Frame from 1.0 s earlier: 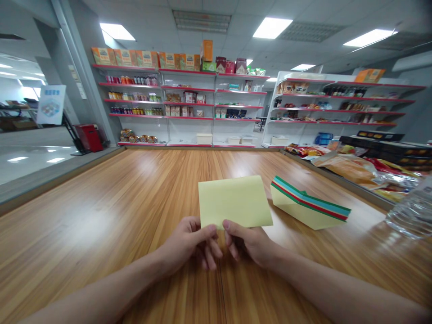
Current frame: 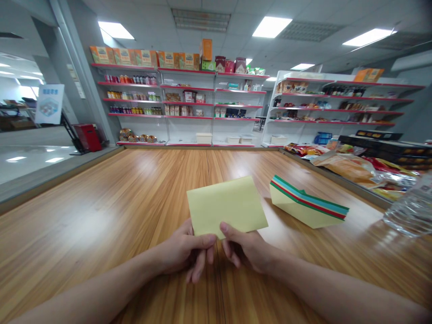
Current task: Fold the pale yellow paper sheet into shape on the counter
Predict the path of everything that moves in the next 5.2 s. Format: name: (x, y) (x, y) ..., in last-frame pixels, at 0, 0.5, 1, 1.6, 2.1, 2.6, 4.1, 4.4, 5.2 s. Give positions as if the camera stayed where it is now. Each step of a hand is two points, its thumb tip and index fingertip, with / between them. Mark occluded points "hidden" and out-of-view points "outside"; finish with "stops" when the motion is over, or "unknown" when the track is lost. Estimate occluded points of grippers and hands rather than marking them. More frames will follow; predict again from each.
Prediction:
pale yellow folded paper sheet: (226, 208) (221, 201) (213, 195) (214, 193) (205, 203) (204, 254) (215, 255) (205, 256) (208, 250)
left hand: (216, 237)/(214, 262) (215, 226)/(219, 237) (200, 209)/(202, 220) (208, 206)/(214, 217) (190, 200)/(191, 200) (206, 211)/(219, 207) (206, 211)/(209, 220) (203, 209)/(205, 221) (200, 207)/(200, 220)
right hand: (222, 224)/(225, 254) (226, 212)/(229, 238) (231, 206)/(232, 228) (219, 219)/(215, 229) (218, 229)/(215, 232) (210, 245)/(210, 245) (228, 210)/(221, 229) (228, 208)/(229, 228) (225, 214)/(224, 227)

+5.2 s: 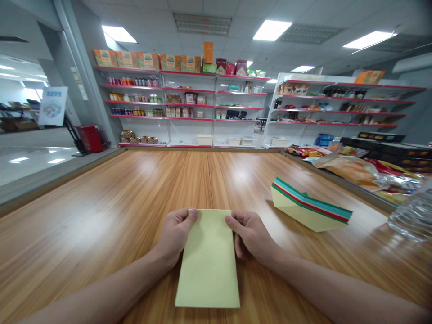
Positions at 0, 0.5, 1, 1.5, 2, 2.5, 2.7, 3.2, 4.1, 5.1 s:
pale yellow folded paper sheet: (209, 255) (210, 258) (204, 255) (210, 231) (208, 224) (205, 221) (210, 212) (208, 207) (206, 226) (207, 258)
left hand: (201, 210)/(201, 224) (201, 211)/(202, 225) (199, 208)/(202, 219) (206, 215)/(212, 219) (202, 211)/(208, 212) (199, 208)/(204, 208) (204, 212)/(210, 212) (206, 213)/(210, 217) (198, 206)/(206, 212) (202, 208)/(211, 221)
right hand: (227, 217)/(226, 231) (230, 214)/(231, 232) (223, 225)/(231, 245) (222, 225)/(231, 247) (221, 230)/(237, 250) (220, 234)/(220, 244) (223, 222)/(222, 234) (221, 224)/(239, 246) (226, 226)/(232, 235) (230, 233)/(229, 249)

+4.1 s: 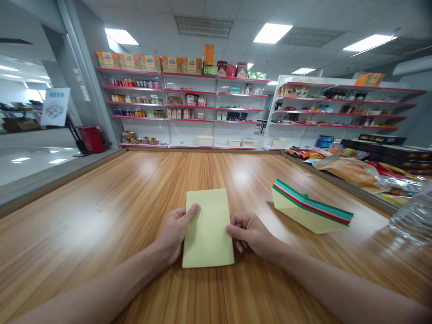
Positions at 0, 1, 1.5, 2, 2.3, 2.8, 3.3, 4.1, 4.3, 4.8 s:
pale yellow folded paper sheet: (208, 227) (209, 258) (212, 269) (211, 278) (214, 277) (226, 240) (229, 225) (225, 231) (226, 237) (228, 237)
left hand: (200, 207)/(208, 213) (204, 209)/(212, 221) (212, 213)/(209, 233) (222, 218)/(216, 241) (226, 219)/(219, 240) (225, 238)/(232, 215) (220, 248)/(229, 210) (212, 244)/(229, 217) (211, 249)/(231, 227) (219, 260)/(230, 247)
right hand: (228, 226)/(234, 236) (232, 234)/(230, 250) (235, 248)/(229, 277) (249, 247)/(246, 285) (248, 243)/(259, 292) (245, 212)/(241, 242) (243, 223)/(243, 260) (239, 237)/(239, 228) (243, 247)/(239, 248) (244, 234)/(243, 244)

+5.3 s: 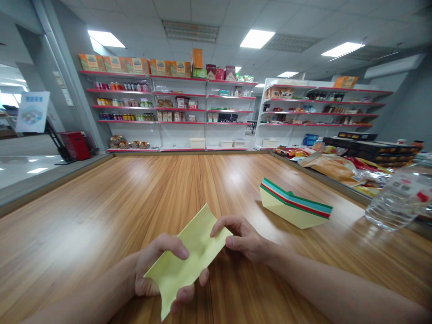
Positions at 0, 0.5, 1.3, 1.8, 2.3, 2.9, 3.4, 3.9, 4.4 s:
pale yellow folded paper sheet: (190, 257) (185, 259) (190, 260) (203, 246) (196, 260) (202, 271) (198, 276) (198, 277) (202, 281)
left hand: (188, 252)/(206, 264) (191, 259)/(206, 258) (203, 265)/(209, 264) (194, 219)/(206, 239) (196, 223)/(210, 244) (203, 236)/(208, 242) (196, 228)/(202, 234) (196, 228)/(201, 234) (196, 229)/(193, 247)
right hand: (228, 243)/(215, 237) (223, 239)/(214, 246) (215, 226)/(219, 243) (225, 214)/(209, 223) (217, 229)/(212, 232) (213, 230)/(210, 234) (210, 234)/(210, 244) (211, 232)/(210, 247) (209, 237)/(211, 252)

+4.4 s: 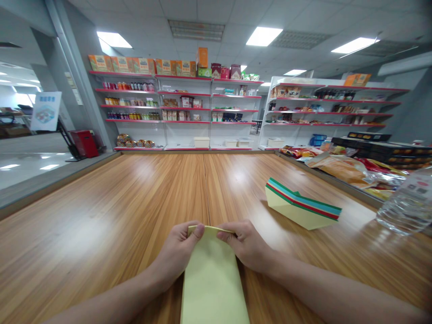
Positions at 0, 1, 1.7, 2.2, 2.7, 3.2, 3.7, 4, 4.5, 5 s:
left hand: (207, 224)/(204, 242) (211, 233)/(215, 242) (208, 228)/(210, 242) (207, 227)/(210, 239) (206, 226)/(210, 234) (203, 224)/(208, 228) (203, 227)/(209, 230) (203, 227)/(209, 230) (203, 226)/(209, 235) (199, 220)/(206, 231)
right hand: (218, 233)/(220, 247) (220, 232)/(216, 236) (221, 228)/(217, 226) (223, 225)/(220, 214) (225, 221)/(224, 213) (226, 224)/(225, 211) (224, 223)/(225, 210) (224, 225)/(225, 209) (223, 223)/(224, 212) (221, 223)/(220, 227)

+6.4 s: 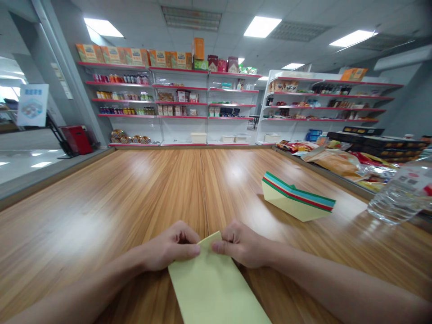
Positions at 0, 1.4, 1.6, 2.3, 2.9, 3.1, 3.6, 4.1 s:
pale yellow folded paper sheet: (213, 284) (213, 297) (212, 292) (208, 236) (197, 220) (192, 217) (191, 217) (198, 228)
left hand: (206, 250)/(198, 273) (211, 245)/(198, 265) (208, 243)/(193, 262) (190, 208)/(202, 210) (192, 210)/(199, 209) (188, 206)/(193, 206) (186, 205)/(191, 205) (193, 212)/(201, 213)
right hand: (212, 248)/(237, 255) (207, 259)/(229, 264) (207, 258)/(230, 261) (219, 210)/(218, 229) (215, 219)/(215, 237) (212, 225)/(217, 247) (212, 226)/(214, 243) (212, 233)/(229, 255)

